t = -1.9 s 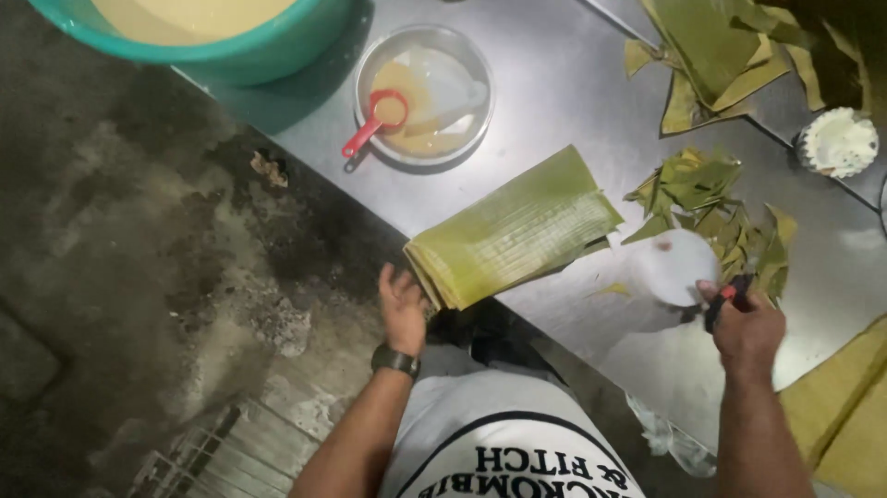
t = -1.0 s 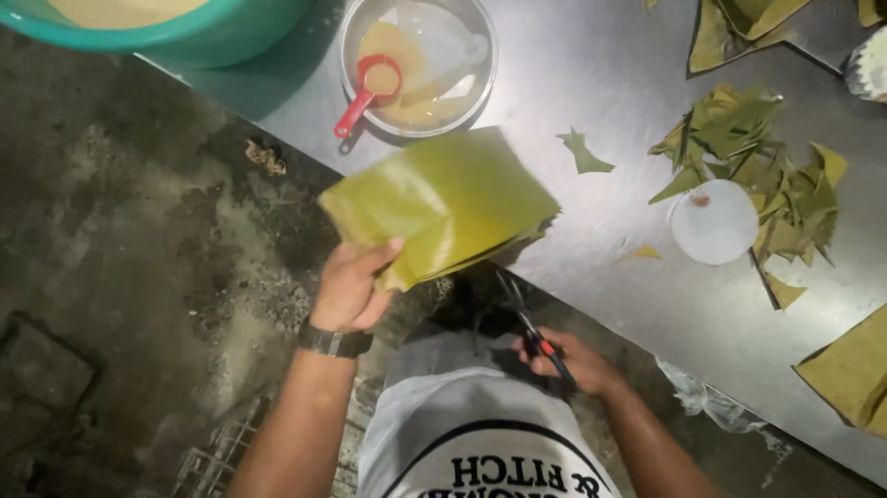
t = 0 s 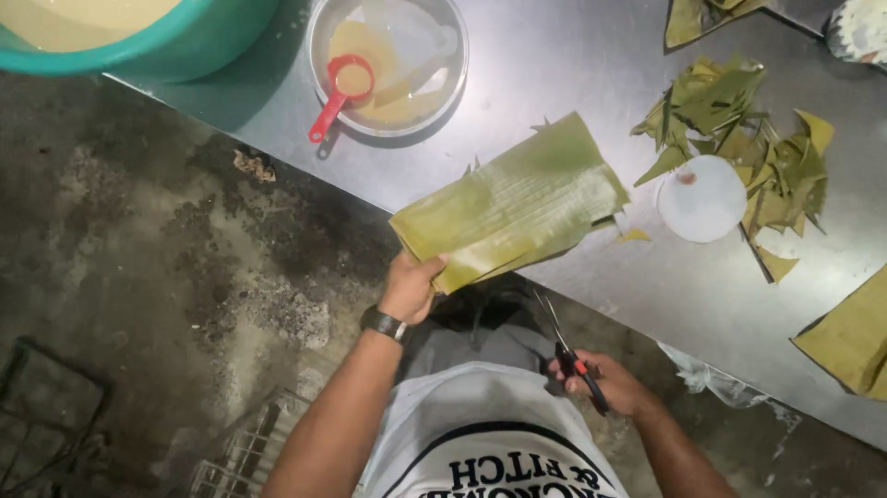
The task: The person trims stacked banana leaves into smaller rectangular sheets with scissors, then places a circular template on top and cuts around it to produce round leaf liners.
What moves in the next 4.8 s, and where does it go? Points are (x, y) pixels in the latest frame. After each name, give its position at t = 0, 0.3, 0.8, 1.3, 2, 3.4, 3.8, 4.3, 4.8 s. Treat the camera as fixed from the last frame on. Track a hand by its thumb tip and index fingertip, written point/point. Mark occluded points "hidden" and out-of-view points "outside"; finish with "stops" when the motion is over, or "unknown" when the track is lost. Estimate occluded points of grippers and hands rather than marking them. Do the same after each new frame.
stack of banana leaves: (507, 205) (508, 220) (499, 225) (493, 220) (496, 221) (501, 225) (503, 223) (459, 227) (571, 203)
red and black scissors: (572, 357) (552, 333) (543, 320) (543, 316) (542, 318) (522, 266) (516, 256) (513, 254) (637, 231)
left hand: (444, 258)/(443, 235) (441, 267)/(442, 243) (431, 273)/(436, 249) (428, 269)/(431, 244) (430, 268)/(432, 241) (431, 263)/(439, 236) (425, 257)/(434, 232) (399, 246)/(411, 208) (560, 153)/(593, 142)
right hand: (565, 386)/(553, 368) (547, 360)/(538, 345) (534, 345)/(536, 342) (534, 334)/(539, 346) (530, 337)/(542, 346) (503, 273)/(515, 300) (501, 266)/(507, 286) (503, 269)/(506, 291) (596, 225)/(612, 214)

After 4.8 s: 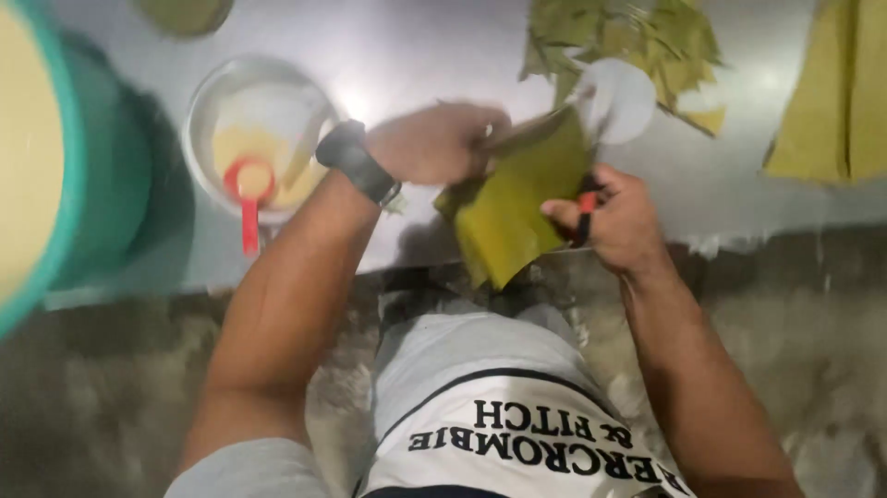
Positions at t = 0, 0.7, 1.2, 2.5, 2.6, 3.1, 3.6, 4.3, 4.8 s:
stack of banana leaves: (520, 196) (527, 186) (527, 206) (526, 195) (521, 205) (476, 220) (461, 200) (447, 195) (448, 184)
red and black scissors: (586, 198) (555, 220) (570, 259) (602, 179) (592, 181) (628, 124) (655, 48) (492, 160) (557, 159)
white circular template: (615, 101) (615, 101) (615, 101) (615, 101) (615, 101) (617, 109) (622, 108) (460, 191) (459, 193)
left hand: (487, 167)/(511, 143) (490, 171)/(485, 159) (486, 175)/(487, 149) (484, 180)/(496, 175) (481, 199)/(495, 185) (463, 244)/(459, 233) (449, 215)/(450, 213) (420, 201)/(438, 190) (438, 202)/(436, 178)
right hand: (549, 209)/(558, 192) (526, 222)/(536, 236) (539, 249)/(543, 253) (569, 211)/(574, 190) (567, 212)/(569, 192) (619, 138)/(640, 100) (646, 78)/(654, 54) (487, 184)/(506, 174) (538, 157)/(538, 149)

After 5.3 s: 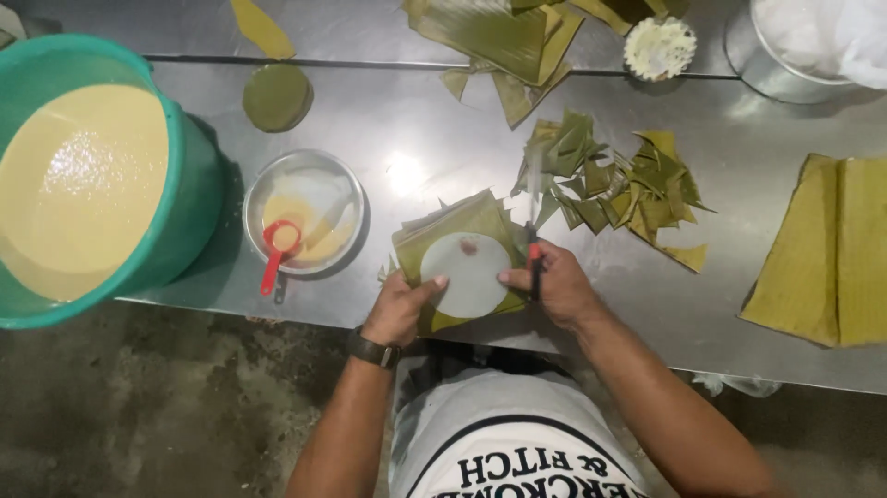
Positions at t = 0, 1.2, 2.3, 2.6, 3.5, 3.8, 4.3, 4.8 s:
stack of banana leaves: (460, 260) (533, 27) (532, 72) (537, 100) (522, 138) (537, 147) (552, 156) (559, 160)
red and black scissors: (534, 245) (602, 152) (612, 163) (622, 179) (628, 224) (634, 211) (641, 213) (654, 213)
white circular template: (466, 274) (549, 34) (547, 85) (553, 114) (542, 144) (555, 156) (563, 166) (553, 174)
left hand: (444, 282)/(446, 254) (523, 79)/(510, 46) (520, 118)/(515, 98) (521, 142)/(515, 115) (512, 163)/(512, 125) (522, 171)/(524, 138) (528, 176)/(534, 144) (525, 183)/(540, 152)
right hand: (503, 275)/(507, 256) (586, 168)/(575, 165) (601, 180)/(595, 190) (602, 200)/(600, 201) (624, 252)/(605, 242) (621, 235)/(610, 228) (624, 232)/(619, 230) (638, 239)/(638, 233)

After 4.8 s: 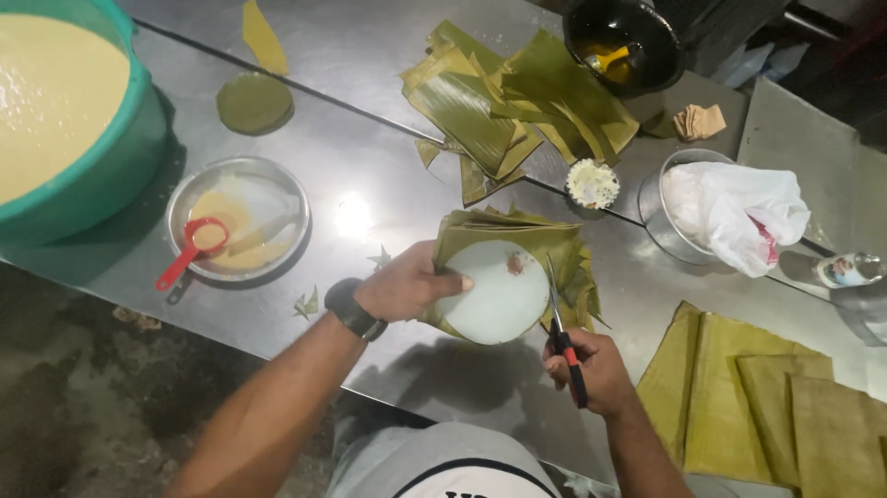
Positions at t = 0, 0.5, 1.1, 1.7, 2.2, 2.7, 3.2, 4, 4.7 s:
stack of banana leaves: (502, 277) (492, 284) (485, 297) (486, 325) (484, 319) (470, 321) (502, 309) (525, 318) (524, 338)
red and black scissors: (564, 344) (568, 355) (561, 358) (560, 368) (551, 357) (535, 358) (551, 411) (570, 418) (599, 337)
white circular template: (493, 290) (485, 303) (481, 311) (488, 337) (487, 327) (473, 329) (503, 314) (524, 326) (517, 359)
left hand: (468, 286)/(489, 264) (463, 293)/(484, 272) (461, 297)/(473, 285) (475, 315)/(476, 311) (475, 307)/(473, 301) (469, 309)/(468, 304) (485, 299)/(498, 287) (503, 313)/(519, 297) (484, 331)/(503, 337)
right hand: (547, 363)/(548, 358) (547, 375)/(559, 368) (540, 376)/(550, 373) (541, 386)/(548, 368) (529, 375)/(540, 361) (517, 371)/(521, 363) (532, 428)/(523, 404) (558, 435)/(546, 415) (563, 352)/(563, 346)

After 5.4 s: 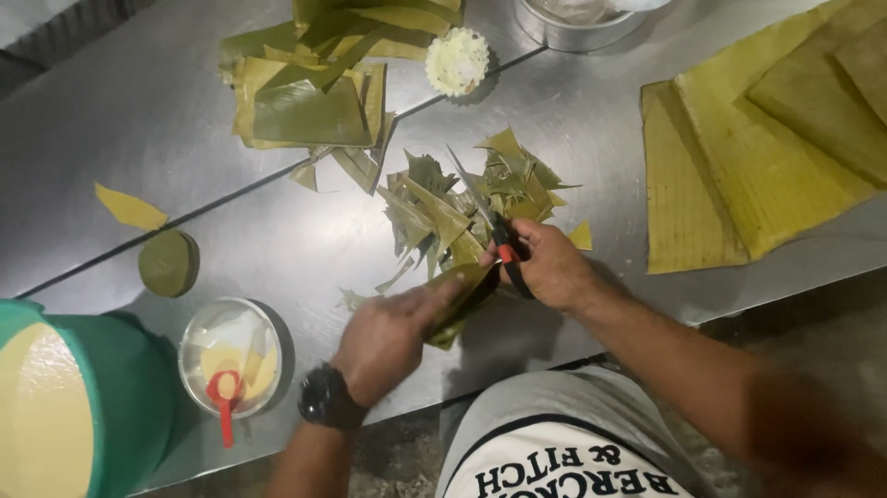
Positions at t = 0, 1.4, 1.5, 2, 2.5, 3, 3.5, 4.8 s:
stack of banana leaves: (460, 302) (409, 312) (407, 308) (335, 267) (333, 272) (354, 287) (379, 311) (394, 340)
red and black scissors: (499, 238) (504, 256) (517, 235) (499, 273) (475, 277) (498, 282) (523, 293) (550, 289)
white circular template: hidden (424, 321) (419, 316) (351, 271) (352, 274) (372, 289) (396, 318) (407, 345)
left hand: (427, 310)/(465, 275) (399, 331)/(402, 294) (394, 330)/(396, 300) (331, 296)/(322, 271) (334, 303)/(324, 271) (349, 311)/(339, 273) (366, 334)/(361, 283) (379, 347)/(390, 318)
right hand: (500, 268)/(492, 248) (483, 298)/(478, 264) (491, 292)/(481, 257) (500, 297)/(495, 294) (473, 305)/(473, 301) (498, 309)/(492, 303) (521, 327)/(512, 310) (552, 335)/(552, 302)

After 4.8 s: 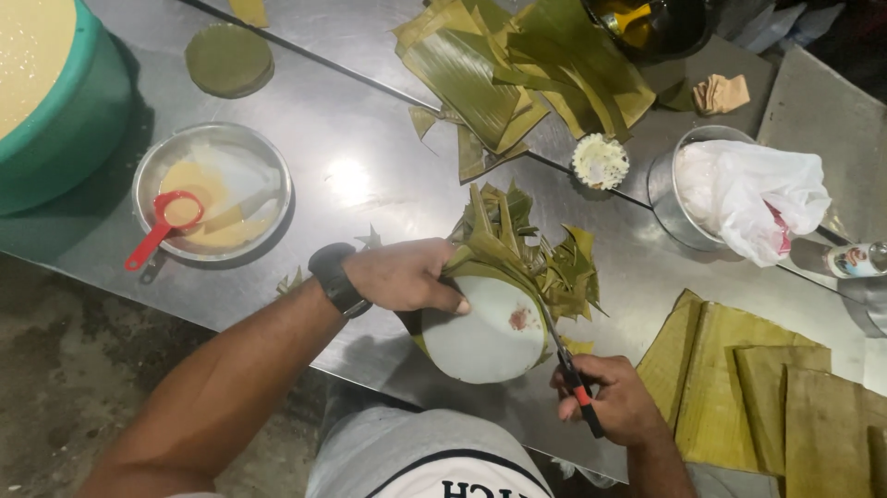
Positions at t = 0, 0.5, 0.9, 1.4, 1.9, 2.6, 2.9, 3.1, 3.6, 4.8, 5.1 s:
stack of banana leaves: (475, 315) (481, 315) (488, 318) (487, 313) (478, 279) (484, 279) (474, 274) (483, 286) (485, 290) (482, 305) (491, 304)
red and black scissors: (572, 376) (566, 371) (556, 360) (566, 298) (560, 278) (548, 351) (542, 350) (543, 349) (547, 353) (543, 341) (552, 343)
white circular template: (484, 328) (485, 326) (492, 329) (490, 328) (484, 294) (488, 293) (479, 288) (483, 300) (482, 307) (480, 316) (487, 313)
left hand: (465, 310)/(481, 296) (468, 309)/(475, 303) (481, 311)/(478, 307) (483, 291)/(487, 284) (474, 293)/(485, 265) (471, 288)/(484, 260) (465, 285)/(476, 259) (465, 290)/(477, 270) (465, 297)/(479, 271) (475, 303)/(493, 287) (478, 302)/(497, 279)
right hand: (553, 410)/(557, 386) (549, 400)/(559, 386) (544, 379)/(542, 377) (528, 322)/(536, 312) (523, 303)/(528, 292) (534, 375)/(525, 357) (526, 370)/(525, 368) (526, 373)/(527, 362) (530, 372)/(533, 365) (534, 364)/(525, 353) (560, 350)/(532, 349)

